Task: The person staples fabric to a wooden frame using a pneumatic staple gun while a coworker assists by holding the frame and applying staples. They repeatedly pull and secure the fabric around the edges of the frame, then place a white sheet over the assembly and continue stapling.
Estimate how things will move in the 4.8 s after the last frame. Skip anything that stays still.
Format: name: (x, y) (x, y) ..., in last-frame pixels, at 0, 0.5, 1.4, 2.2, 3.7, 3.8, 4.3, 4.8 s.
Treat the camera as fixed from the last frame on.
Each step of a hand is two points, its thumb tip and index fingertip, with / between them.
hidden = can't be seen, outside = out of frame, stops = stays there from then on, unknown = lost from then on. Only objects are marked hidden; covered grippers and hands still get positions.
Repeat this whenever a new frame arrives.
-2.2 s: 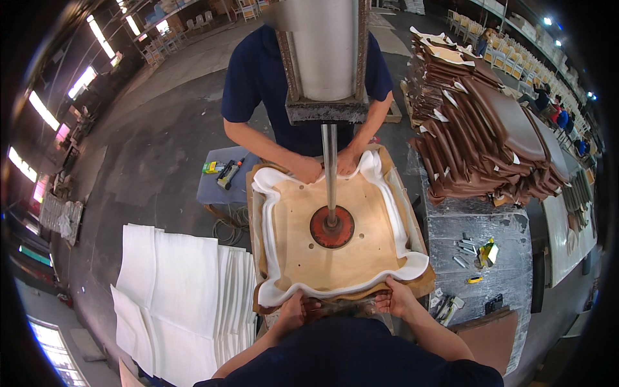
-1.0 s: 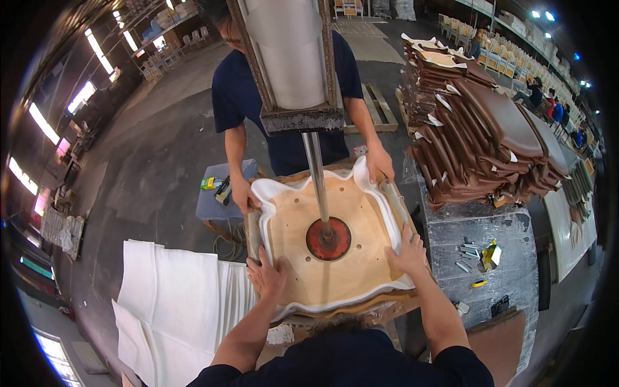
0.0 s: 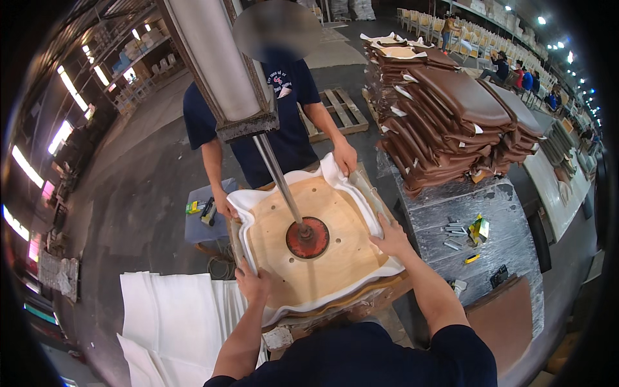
left hand: (261, 268)/(239, 255) (262, 282)/(247, 276) (286, 192)/(286, 188) (289, 192)/(288, 188) (296, 190)/(293, 187) stops
right hand: (368, 238)/(379, 209) (380, 229)/(383, 222) (292, 172)/(286, 165) (289, 182)/(290, 179) (287, 172)/(290, 172) (287, 172)/(291, 172) (313, 173)/(314, 169) (307, 167)/(308, 165)

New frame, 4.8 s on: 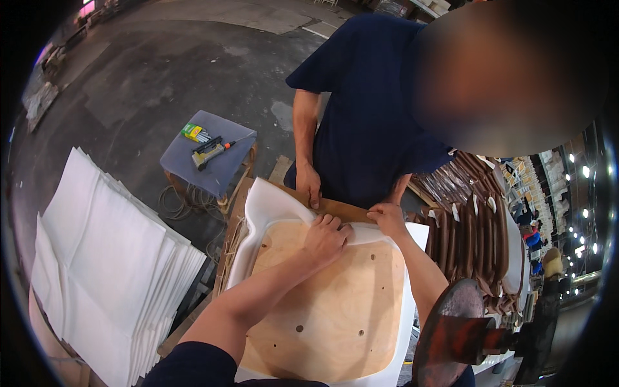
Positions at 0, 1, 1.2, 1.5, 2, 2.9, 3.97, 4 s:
left hand: (345, 236)/(350, 228) (345, 236)/(348, 226) (343, 237)/(346, 229) (345, 235)/(347, 227) (266, 264)/(252, 237) (234, 285)/(217, 276) (238, 283)/(234, 260) (240, 281)/(235, 257)
right hand: (366, 213)/(368, 209) (313, 194)/(315, 191) (312, 193)/(315, 191) (343, 203)/(344, 194) (402, 329)/(406, 325) (387, 321)/(395, 315) (387, 314)/(395, 302) (387, 313)/(394, 300)

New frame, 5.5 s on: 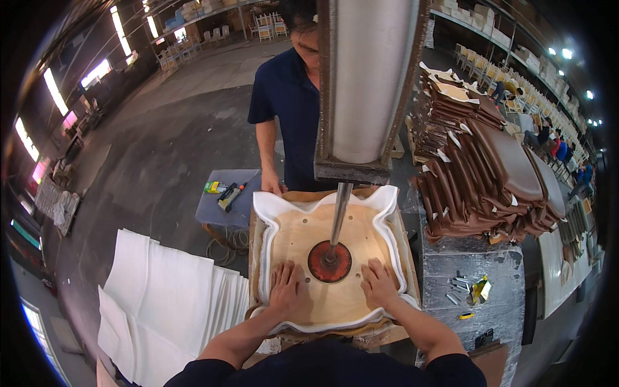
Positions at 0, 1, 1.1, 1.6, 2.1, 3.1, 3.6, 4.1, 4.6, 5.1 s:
grey pneumatic staple gun: (442, 344) (442, 344) (442, 344) (442, 344) (442, 344) (437, 343) (442, 344) (405, 370) (393, 335) (383, 313)
left hand: (302, 282)/(300, 263) (239, 317)/(239, 310) (238, 321)/(243, 321) (257, 322)/(264, 320) (291, 321)/(301, 328) (328, 359)/(327, 362) (359, 346)/(360, 333) (369, 318)/(363, 314) (366, 311)/(361, 308) (370, 310)/(368, 308)
right hand: (363, 282)/(363, 267) (406, 351)/(403, 348) (397, 369)/(394, 369) (371, 317)/(363, 323) (370, 306)/(363, 320) (433, 348)/(440, 346) (435, 346)/(444, 340) (393, 369)/(405, 354) (384, 337)/(388, 328) (378, 314)/(384, 316)

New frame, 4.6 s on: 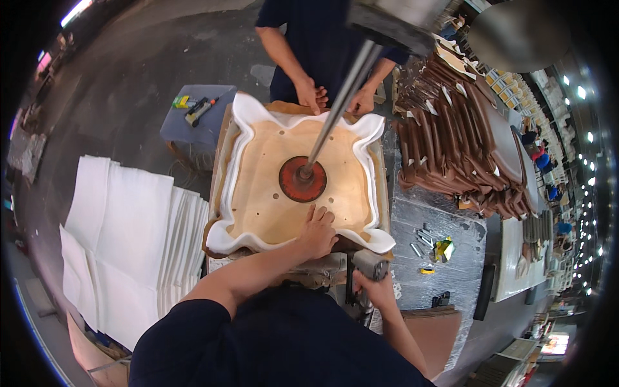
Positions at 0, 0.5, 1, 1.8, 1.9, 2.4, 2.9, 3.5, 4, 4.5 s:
grey pneumatic staple gun: (367, 271) (363, 249) (363, 246) (361, 262) (359, 258) (360, 255) (359, 264) (312, 265) (308, 258) (362, 262)
left hand: (335, 243)/(330, 239) (339, 241)/(337, 239) (340, 241)/(337, 240) (307, 257)/(304, 250) (292, 271)/(291, 256) (283, 260)/(279, 252) (286, 258)/(278, 253) (292, 250)/(288, 248) (290, 250)/(289, 247) (338, 244)/(331, 233)
right hand: (353, 274)/(358, 264) (349, 247)/(354, 250) (350, 246)/(354, 249) (346, 260)/(360, 244) (344, 258)/(358, 243) (343, 255)/(355, 248) (341, 263)/(356, 251) (294, 261)/(303, 257) (292, 257)/(301, 259) (347, 258)/(357, 249)

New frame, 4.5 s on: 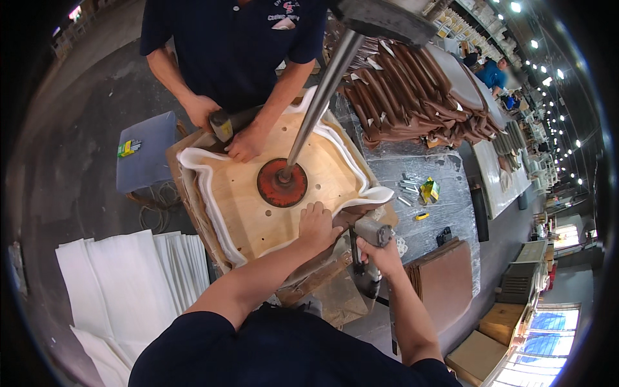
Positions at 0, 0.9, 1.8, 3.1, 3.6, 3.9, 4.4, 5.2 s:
grey pneumatic staple gun: (369, 237) (357, 213) (354, 221) (348, 231) (353, 237) (350, 237) (346, 236) (343, 239)
left hand: (339, 229)/(328, 220) (339, 224)/(332, 220) (333, 228)/(329, 227) (327, 236)/(323, 231) (325, 246)/(316, 236) (327, 244)/(319, 237) (324, 239)/(320, 234) (320, 240)/(318, 235)
right hand: (356, 240)/(360, 227) (348, 222)/(359, 217) (344, 232)/(351, 224) (338, 241)/(346, 235) (342, 246)/(345, 235) (339, 247)/(344, 241) (335, 245)/(343, 242) (332, 248)/(339, 246)

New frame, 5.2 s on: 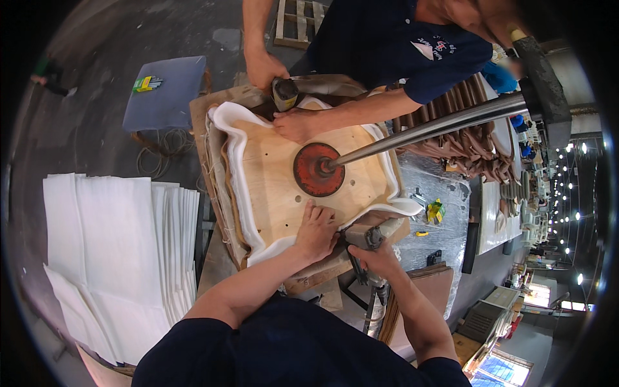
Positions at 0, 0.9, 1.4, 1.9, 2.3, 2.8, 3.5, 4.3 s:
grey pneumatic staple gun: (362, 242) (354, 240) (358, 239) (363, 251) (355, 249) (352, 247) (350, 250) (359, 257)
left hand: (336, 235)/(336, 229) (328, 232)/(328, 224) (334, 232)/(335, 216) (324, 236)/(325, 230) (327, 235)/(326, 230) (327, 233)/(327, 227) (325, 234)/(325, 231) (326, 246)/(324, 210)
right hand: (350, 248)/(355, 247) (344, 247)/(350, 247) (346, 242)/(351, 238) (349, 254)/(354, 241) (343, 255)/(346, 243) (339, 250)/(345, 246) (337, 254)/(341, 251) (346, 259)/(349, 247)

